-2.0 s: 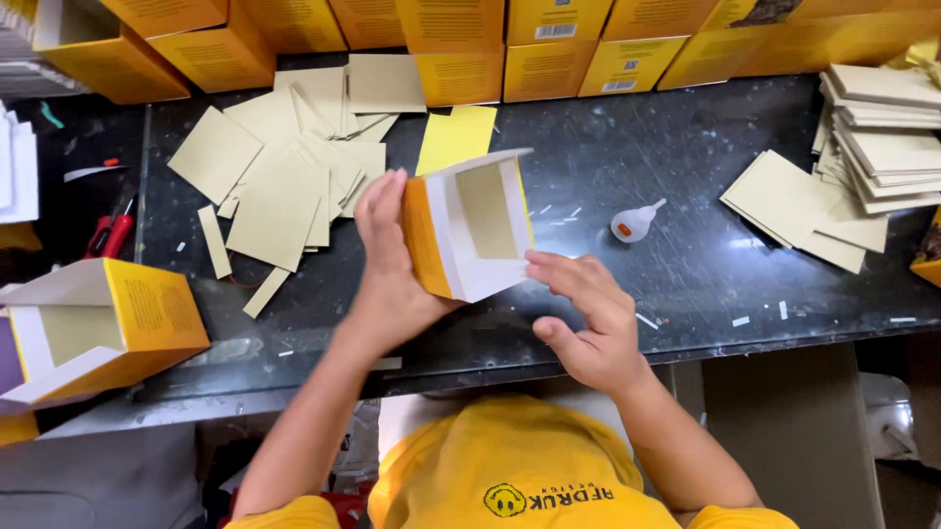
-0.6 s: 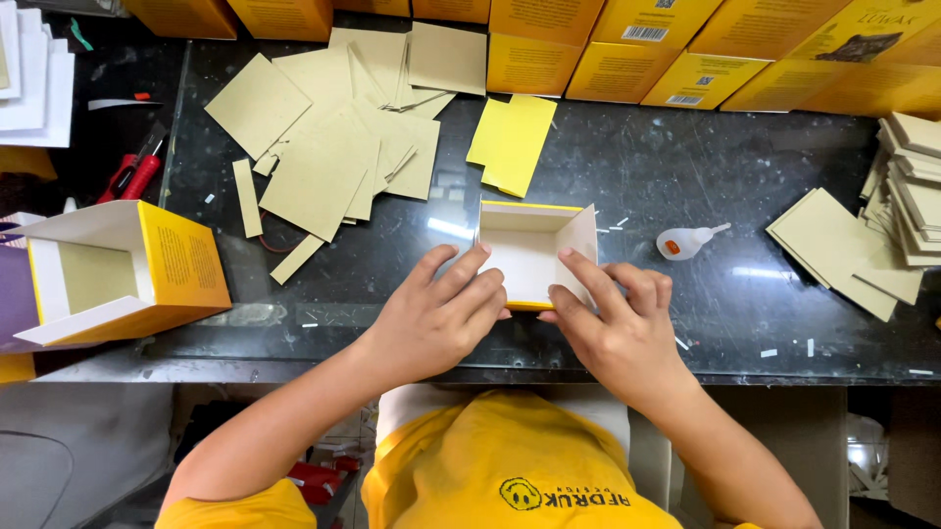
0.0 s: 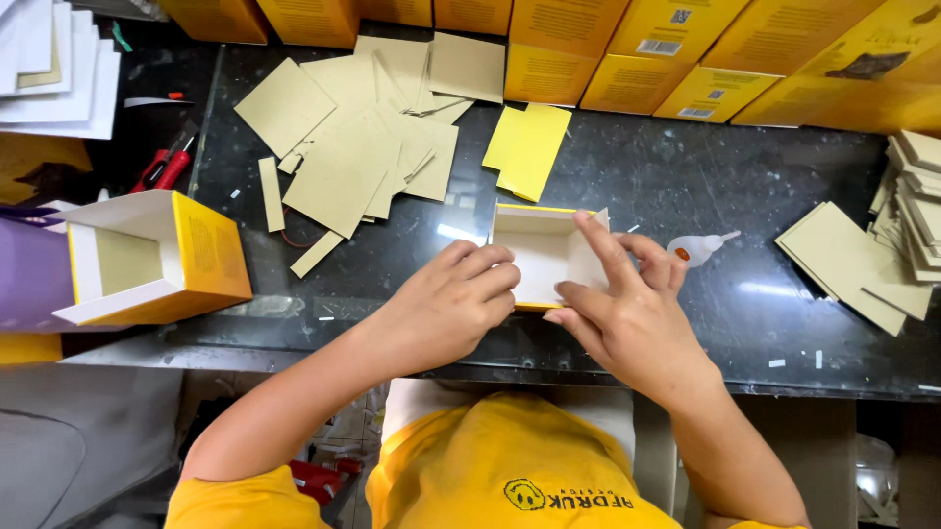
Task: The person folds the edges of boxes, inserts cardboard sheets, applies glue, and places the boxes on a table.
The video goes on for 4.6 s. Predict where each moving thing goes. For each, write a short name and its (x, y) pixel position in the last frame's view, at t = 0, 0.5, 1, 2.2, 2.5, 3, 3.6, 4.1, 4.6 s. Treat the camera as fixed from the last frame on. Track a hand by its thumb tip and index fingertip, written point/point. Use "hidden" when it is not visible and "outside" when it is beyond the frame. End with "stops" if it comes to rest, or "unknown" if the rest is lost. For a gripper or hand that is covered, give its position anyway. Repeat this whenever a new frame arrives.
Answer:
open yellow printed box: (547, 259) (542, 259) (542, 259) (538, 275) (516, 237) (550, 272) (559, 272) stops
beige cardboard sheet: (341, 176) (334, 171) (545, 357) (535, 364) (569, 340) (605, 337) (577, 310) hidden hidden
left hand: (512, 299)/(503, 300) (383, 231)/(315, 139) (517, 490)/(574, 284) (510, 339)/(485, 238) (515, 280)/(505, 272) (565, 265)/(565, 203) (575, 261)/(583, 215) stops
right hand: (555, 304)/(568, 295) (583, 296)/(590, 260) (585, 342)/(593, 306) (553, 352)/(535, 349) (589, 350)/(572, 340) (644, 353)/(618, 340) (571, 348)/(564, 335) (543, 355)/(552, 315) (566, 362)/(571, 322)

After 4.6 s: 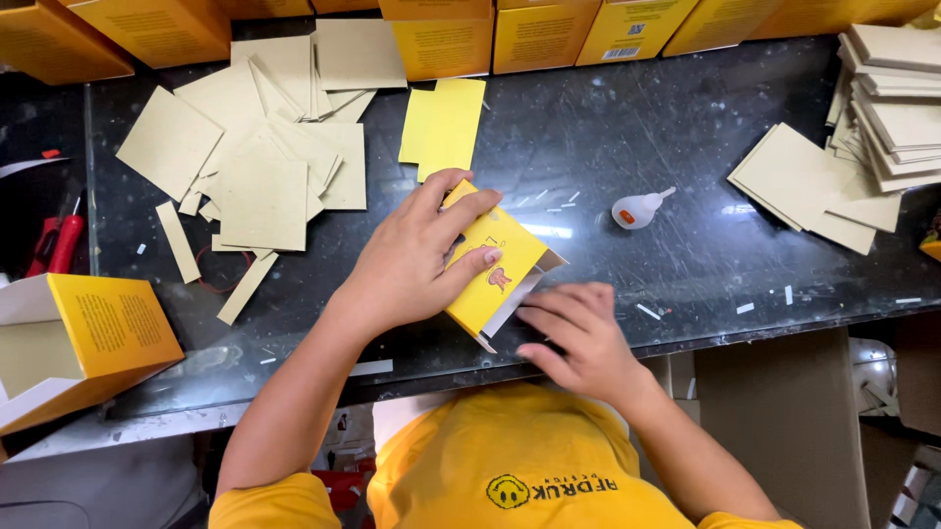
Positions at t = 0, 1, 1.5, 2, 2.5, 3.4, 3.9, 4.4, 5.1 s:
small white glue bottle: (637, 210) (702, 215) (635, 293) (540, 298) (551, 285) (559, 279) (569, 275) (530, 322) (569, 275)
left hand: (494, 253)/(500, 201) (492, 238)/(495, 198) stops
right hand: (513, 359)/(514, 315) (699, 236)/(690, 214) (643, 303)/(645, 276) (572, 299)/(550, 288) (560, 297)/(563, 284) (555, 283)/(578, 282) (568, 277)/(584, 274) (530, 326)/(546, 319) (568, 278)/(585, 279)

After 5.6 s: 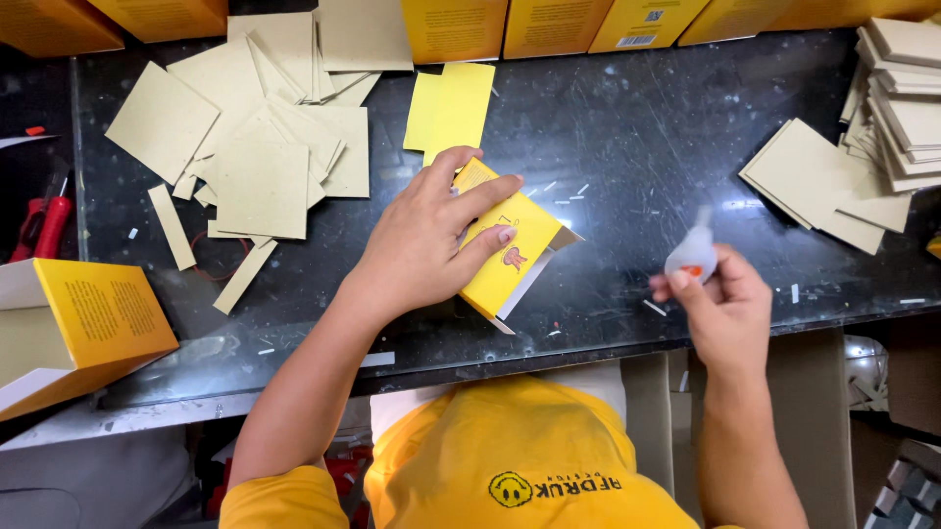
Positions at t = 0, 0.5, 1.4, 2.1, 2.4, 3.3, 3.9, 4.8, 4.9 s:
open yellow printed box: (504, 241) (504, 243) (505, 241) (504, 240) (505, 238) (508, 235) (485, 233) (463, 257) (462, 256)
small white glue bottle: (691, 256) (681, 192) stops
left hand: (509, 228)/(516, 186) (510, 225)/(519, 185) (510, 226)/(517, 183) (511, 227)/(519, 182) (512, 226)/(520, 183) (512, 225)/(520, 180) (499, 230)/(502, 169) (495, 331)/(499, 322) (493, 325)/(495, 318)
right hand: (670, 272)/(671, 262) (652, 210)/(688, 194) (525, 333)/(535, 295) (509, 356)/(514, 285) (508, 363)/(511, 285) (507, 356)/(509, 287) (529, 291)/(516, 255) (511, 300)/(499, 287) (518, 304)/(499, 288)

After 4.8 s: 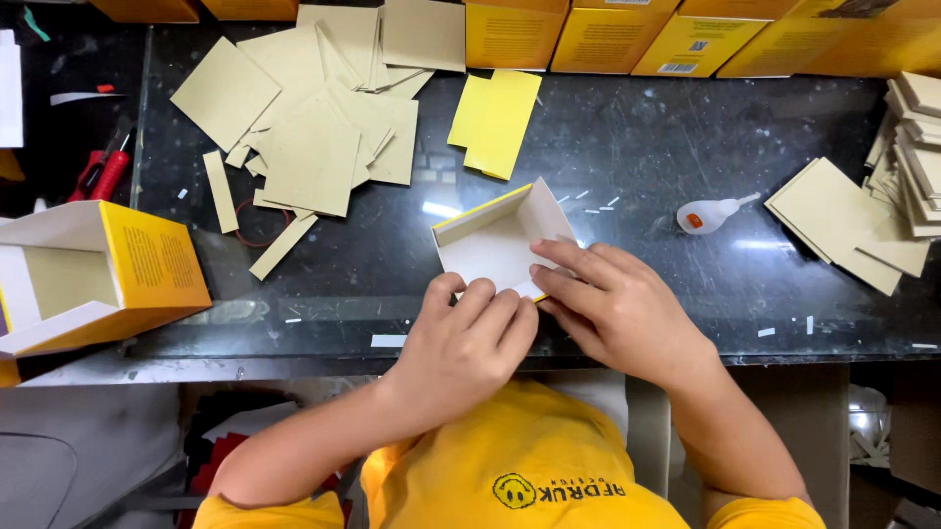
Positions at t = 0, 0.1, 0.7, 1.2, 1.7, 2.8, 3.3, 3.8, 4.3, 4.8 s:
open yellow printed box: (503, 247) (502, 246) (508, 248) (508, 244) (504, 245) (506, 241) (518, 234) (545, 262) (540, 264) (552, 255)
left hand: (528, 319)/(531, 312) (526, 314)/(527, 308) (524, 308)/(526, 306) (521, 307)/(529, 303) (516, 299)/(518, 299) (483, 305)/(490, 308) (480, 294)/(492, 301) (523, 293)/(527, 261) (520, 267)/(543, 222) (543, 327)/(583, 225)
right hand: (542, 293)/(533, 280) (550, 297)/(535, 279) (566, 264)/(575, 198) (575, 288)/(569, 287) (567, 285)/(560, 276) (531, 290)/(525, 294) (552, 273)/(557, 287) (573, 299)/(575, 292) (523, 387)/(547, 314) (562, 340)/(572, 286)

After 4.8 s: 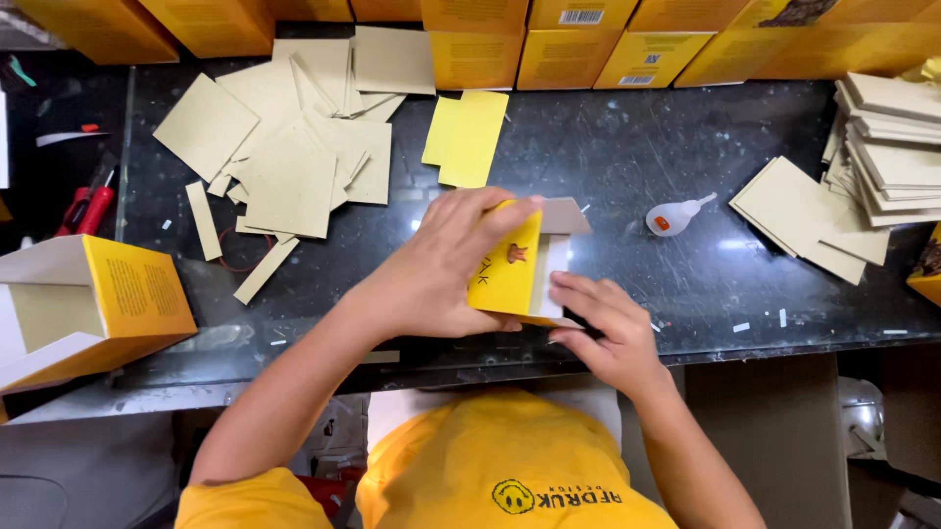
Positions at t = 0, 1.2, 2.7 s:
open yellow printed box: (522, 262) (492, 245) (498, 245)
left hand: (518, 331)/(546, 230) (475, 308)/(509, 287) (493, 313)/(491, 279)
right hand: (539, 343)/(544, 290) (545, 300)/(536, 266) (516, 292)/(532, 293)

